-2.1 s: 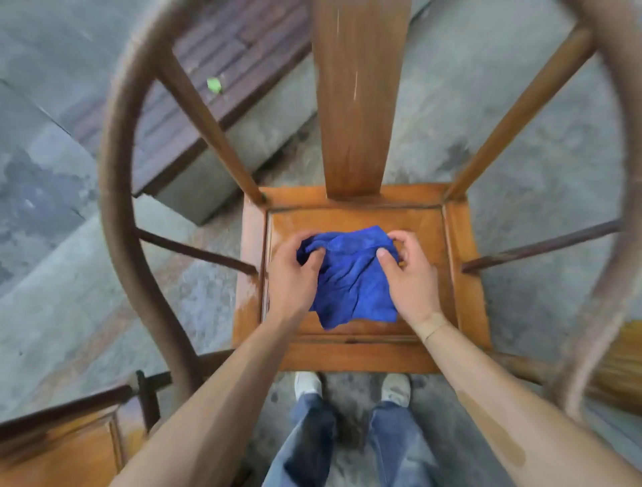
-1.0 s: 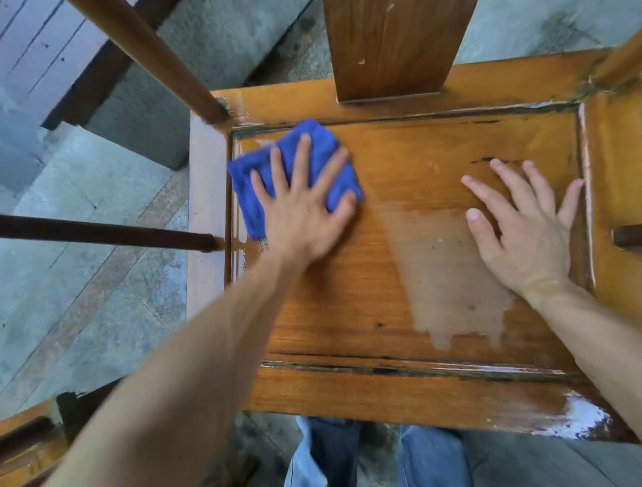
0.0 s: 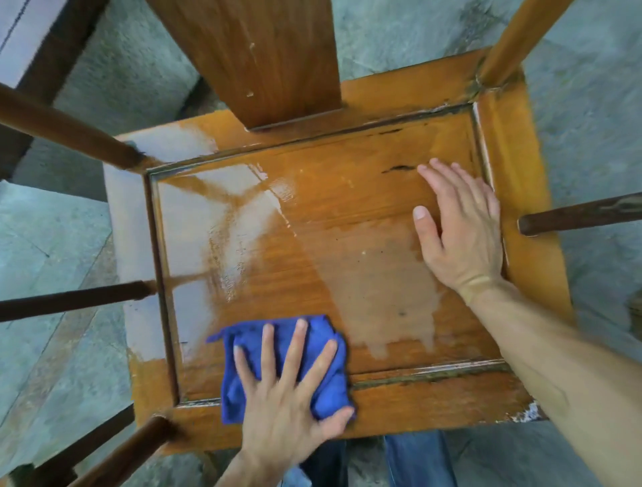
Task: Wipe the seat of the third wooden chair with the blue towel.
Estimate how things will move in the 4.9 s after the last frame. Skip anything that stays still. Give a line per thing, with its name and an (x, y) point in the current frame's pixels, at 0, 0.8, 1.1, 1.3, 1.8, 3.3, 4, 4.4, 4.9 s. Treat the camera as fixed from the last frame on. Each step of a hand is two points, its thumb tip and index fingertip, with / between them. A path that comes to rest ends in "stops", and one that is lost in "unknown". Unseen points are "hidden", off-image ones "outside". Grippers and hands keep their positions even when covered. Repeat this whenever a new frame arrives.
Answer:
blue towel: (283, 367) (402, 83) (279, 280) (267, 355) (431, 189) (389, 123) (186, 284) (336, 371) (390, 347)
left hand: (345, 406)/(327, 342) (434, 117)/(437, 80) (316, 327)/(312, 282) (311, 414)/(313, 363) (482, 239)/(496, 195) (442, 143)/(443, 101) (234, 298)/(217, 258) (387, 414)/(388, 365) (393, 395)/(410, 350)
right hand: (425, 206)/(428, 168) (440, 194)/(455, 148) (450, 196)/(459, 154) (474, 256)/(484, 218) (501, 275)/(518, 243) (424, 227)/(450, 180) (411, 230)/(420, 191) (411, 230)/(416, 192) (425, 256)/(425, 222)

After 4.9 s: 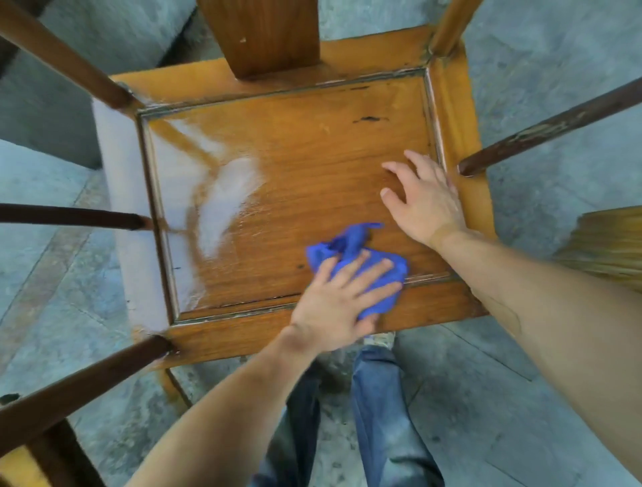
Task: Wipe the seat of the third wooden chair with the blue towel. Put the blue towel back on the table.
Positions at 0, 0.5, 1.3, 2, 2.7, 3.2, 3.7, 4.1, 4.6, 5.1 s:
blue towel: (357, 269) (251, 281) (216, 258) hidden hidden hidden hidden hidden hidden hidden
left hand: (359, 306)/(373, 269) (254, 284)/(232, 242) (172, 275)/(173, 265) unknown
right hand: (386, 191)/(386, 166) (298, 268)/(299, 238) (252, 242)/(241, 226) unknown

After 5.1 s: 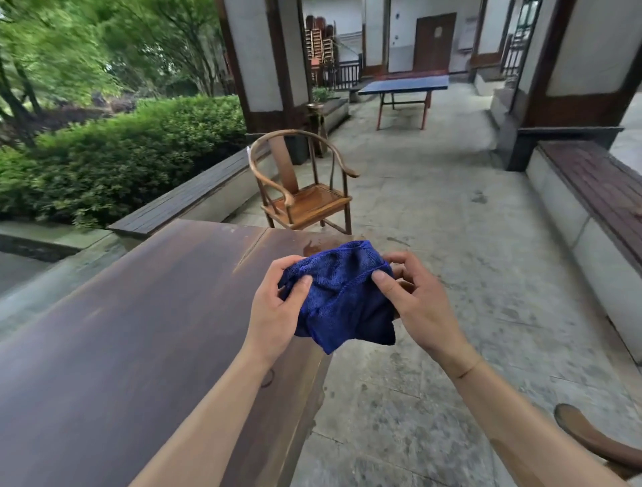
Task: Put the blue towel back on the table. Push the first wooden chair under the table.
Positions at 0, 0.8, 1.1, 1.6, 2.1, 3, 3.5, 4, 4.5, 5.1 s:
blue towel: (341, 295) (355, 234) (349, 216) (384, 167) (378, 142) (309, 137) (311, 151) (317, 199) (327, 250) (328, 252)
left hand: (308, 278)/(309, 263) (336, 223)/(337, 209) (332, 203)/(332, 190) (366, 162)/(367, 152) (360, 141)/(361, 130) (288, 147)/(288, 137) (292, 163)/(288, 157) (301, 209)/(298, 204) (315, 258)/(309, 255) (309, 242)/(303, 242)
right hand: (374, 272)/(376, 263) (381, 226)/(383, 217) (376, 204)/(375, 196) (403, 158)/(404, 151) (390, 135)/(392, 128) (307, 136)/(310, 128) (304, 149)/(305, 143) (311, 195)/(310, 189) (322, 243)/(320, 242) (317, 228)/(314, 227)

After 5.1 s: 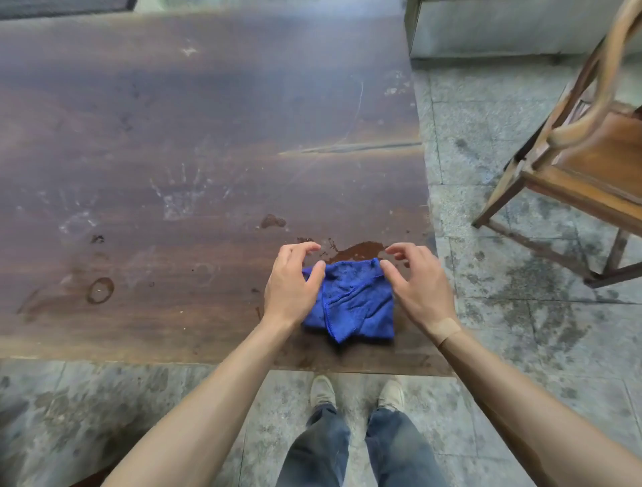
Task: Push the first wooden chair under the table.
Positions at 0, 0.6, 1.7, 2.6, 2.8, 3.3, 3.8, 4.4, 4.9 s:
left hand: (321, 259)/(320, 244) (319, 51)/outside unknown
right hand: (384, 258)/(388, 249) outside unknown

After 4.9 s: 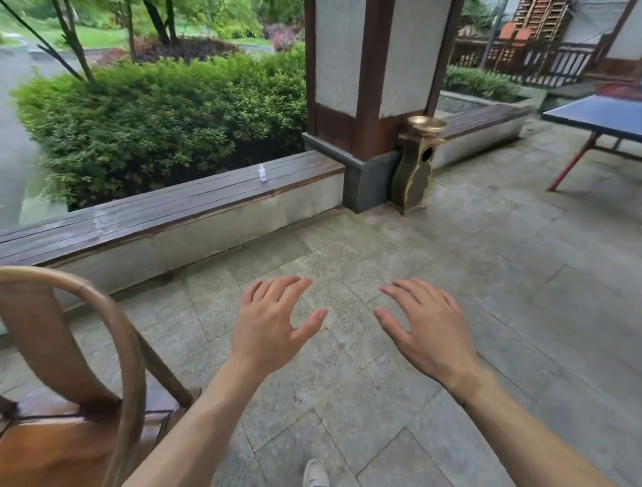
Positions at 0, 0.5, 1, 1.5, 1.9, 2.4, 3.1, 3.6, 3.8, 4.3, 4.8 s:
wooden round-back armchair: (75, 407) (75, 407) (75, 407) (75, 407) (75, 407) (75, 407) (75, 407) (75, 407) (75, 407) (77, 426) (79, 426)
left hand: (320, 306)/(307, 283) (289, 198)/(279, 194) (268, 160)/(252, 161) (182, 175)/(162, 183) (116, 191)/(94, 202) (90, 187)/(76, 206) (117, 209)/(112, 228) (136, 351)/(133, 368) (146, 388)/(143, 405) (147, 400)/(152, 416) (146, 401)/(157, 414)
right hand: (381, 308)/(383, 291) (328, 194)/(331, 189) (289, 150)/(288, 149) (195, 160)/(187, 162) (118, 173)/(106, 178) (68, 172)/(49, 184) (67, 192)/(49, 209) (77, 342)/(58, 354) (72, 383)/(53, 395) (67, 404)/(52, 420) (62, 405)/(54, 417)

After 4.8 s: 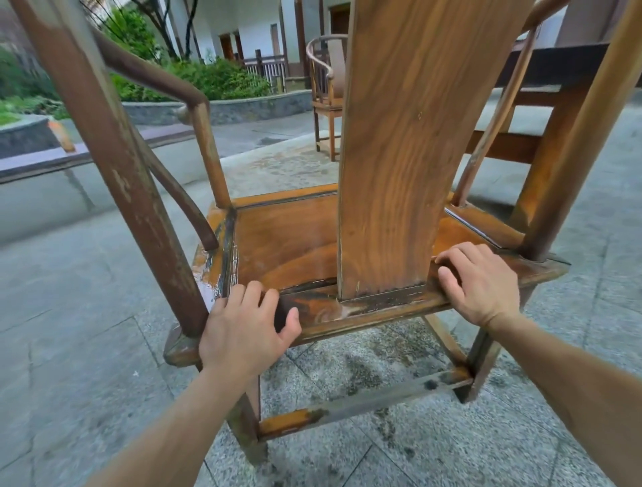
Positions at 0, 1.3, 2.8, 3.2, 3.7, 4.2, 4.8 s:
wooden round-back armchair: (353, 231) (292, 174) (319, 161) (329, 158) (341, 146) stops
left hand: (287, 308)/(264, 307) (238, 233)/(231, 230) (273, 180)/(283, 168) (281, 177)/(290, 165) (251, 155)/(261, 143) outside outside
right hand: (442, 264)/(444, 266) (353, 233)/(365, 236) (333, 191)/(351, 182) (340, 188)/(357, 181) (301, 154)/(324, 151) outside outside

